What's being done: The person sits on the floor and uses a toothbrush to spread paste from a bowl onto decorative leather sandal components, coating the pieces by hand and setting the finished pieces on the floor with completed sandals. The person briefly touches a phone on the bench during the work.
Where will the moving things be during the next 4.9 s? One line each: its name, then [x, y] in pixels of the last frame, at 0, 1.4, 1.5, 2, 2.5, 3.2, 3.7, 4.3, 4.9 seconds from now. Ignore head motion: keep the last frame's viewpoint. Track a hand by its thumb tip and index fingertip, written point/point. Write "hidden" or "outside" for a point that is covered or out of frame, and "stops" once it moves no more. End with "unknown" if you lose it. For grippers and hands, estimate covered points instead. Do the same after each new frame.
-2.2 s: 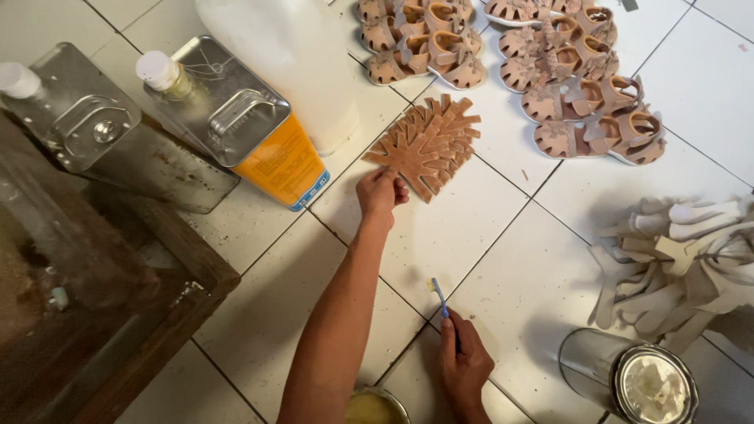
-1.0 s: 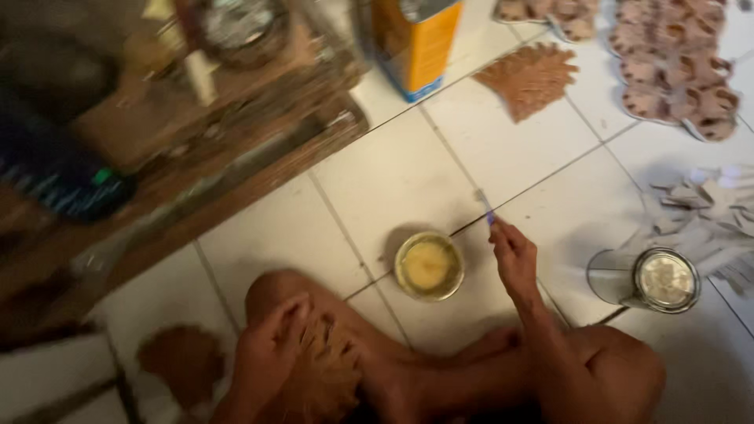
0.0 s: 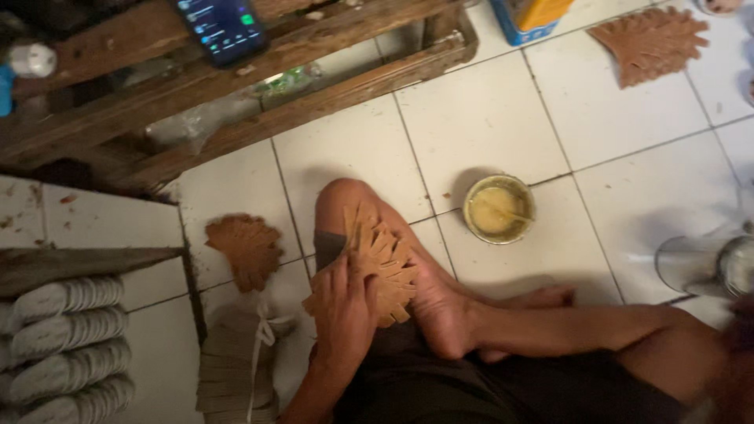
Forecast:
blue toothbrush: hidden [540, 254] [571, 258] [550, 294] [571, 290] [608, 258] [562, 286] [575, 255] [498, 216]
tan fan-shaped leather cutout: [375, 273] [466, 329] [472, 303] [480, 306] [470, 295] [457, 283] [464, 281] [450, 267] [431, 252]
left hand: [376, 280]/[353, 250] [470, 313]/[489, 278] [471, 301]/[483, 264] [486, 298]/[502, 272] [484, 301]/[497, 280] [472, 286]/[476, 257] [479, 280]/[476, 248] [461, 274]/[457, 236] [453, 260]/[455, 245]
right hand: [738, 293]/[729, 285] [564, 296]/[560, 271] [584, 296]/[580, 271] [572, 319]/[570, 292] [595, 324]/[593, 297] [612, 299]/[611, 275] [573, 314]/[574, 287] [588, 292]/[583, 271] [507, 231]/[506, 220]

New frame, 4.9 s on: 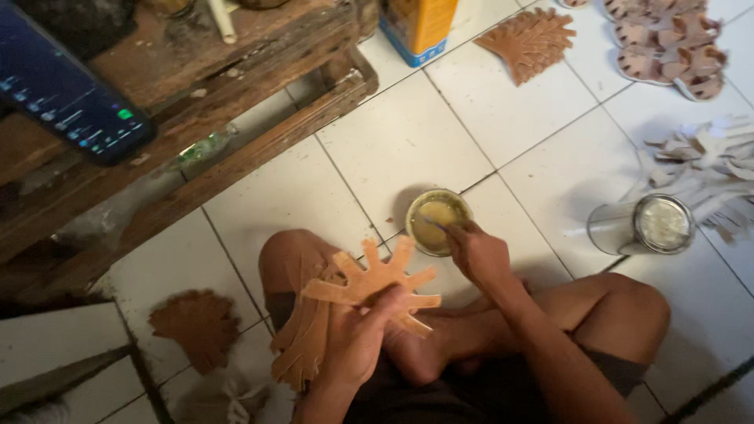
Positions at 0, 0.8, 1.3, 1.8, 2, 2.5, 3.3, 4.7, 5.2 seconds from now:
blue toothbrush: [442, 226] [500, 267] [514, 236] [487, 273] [494, 282] [520, 265] [509, 276] [518, 162] [513, 163]
tan fan-shaped leather cutout: [379, 285] [408, 269] [408, 272] [403, 263] [409, 263] [412, 261] [401, 244] [496, 61] [496, 60]
left hand: [398, 291]/[398, 273] [424, 278]/[418, 242] [417, 281]/[404, 239] [414, 264]/[379, 213] [417, 261]/[383, 211] [424, 269]/[434, 254] [421, 250]/[431, 239] [479, 78]/[479, 83] [480, 75]/[477, 81]
right hand: [453, 239]/[450, 228] [515, 296]/[514, 271] [531, 275]/[530, 259] [507, 302]/[504, 277] [518, 307]/[514, 283] [495, 292]/[492, 277] [520, 302]/[516, 277] [518, 179]/[521, 170] [515, 179]/[517, 172]

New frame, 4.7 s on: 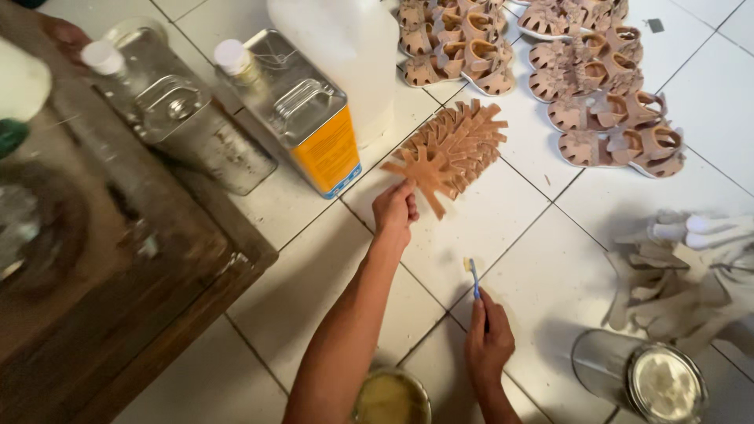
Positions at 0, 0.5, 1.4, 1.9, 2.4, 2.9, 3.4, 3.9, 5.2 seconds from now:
blue toothbrush: [475, 280] [469, 283] [473, 275] [404, 379] outside outside outside outside outside
left hand: [412, 181]/[414, 186] [415, 173]/[413, 179] [254, 330]/[260, 310] outside outside outside outside outside outside
right hand: [479, 304]/[480, 290] [475, 305]/[476, 293] [477, 298]/[476, 284] [418, 396]/[410, 377] outside outside outside outside outside

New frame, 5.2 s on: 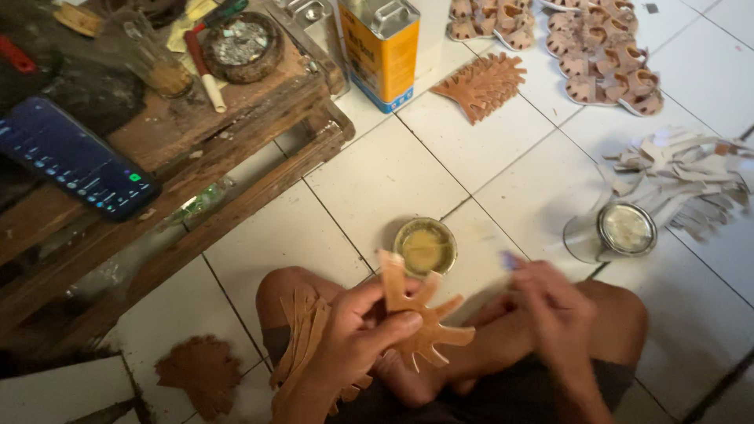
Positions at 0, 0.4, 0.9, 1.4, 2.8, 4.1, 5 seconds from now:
blue toothbrush: [504, 256] [515, 279] [487, 285] [510, 273] [478, 273] [473, 276] [489, 279]
tan fan-shaped leather cutout: [421, 322] [409, 310] [410, 311] [397, 304] [381, 292] [380, 278] [390, 275]
left hand: [416, 317]/[423, 288] [417, 312]/[421, 292] [418, 315]/[428, 285] [411, 303]/[401, 276] [409, 293]/[410, 267] [401, 276]/[405, 256] [423, 280]/[429, 269]
right hand: [523, 278]/[516, 262] [538, 305]/[531, 285] [505, 307]/[498, 282] [527, 301]/[520, 279] [492, 305]/[484, 280] [496, 308]/[493, 284] [475, 306]/[475, 289]

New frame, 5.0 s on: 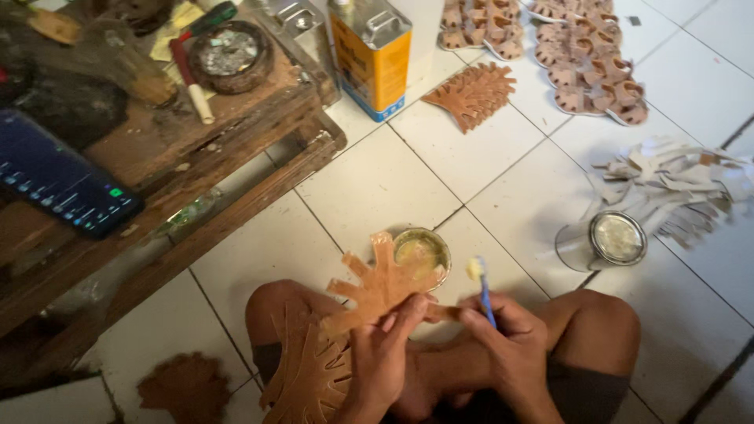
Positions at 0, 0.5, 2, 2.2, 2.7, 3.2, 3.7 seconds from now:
blue toothbrush: [484, 292] [473, 293] [480, 199] stops
tan fan-shaped leather cutout: [384, 290] [361, 276] [448, 124] [444, 121] stops
left hand: [419, 296]/[425, 284] [389, 278]/[393, 262] [437, 128]/[437, 136] stops
right hand: [471, 319]/[470, 301] [488, 322]/[484, 299] [483, 213]/[483, 207] stops

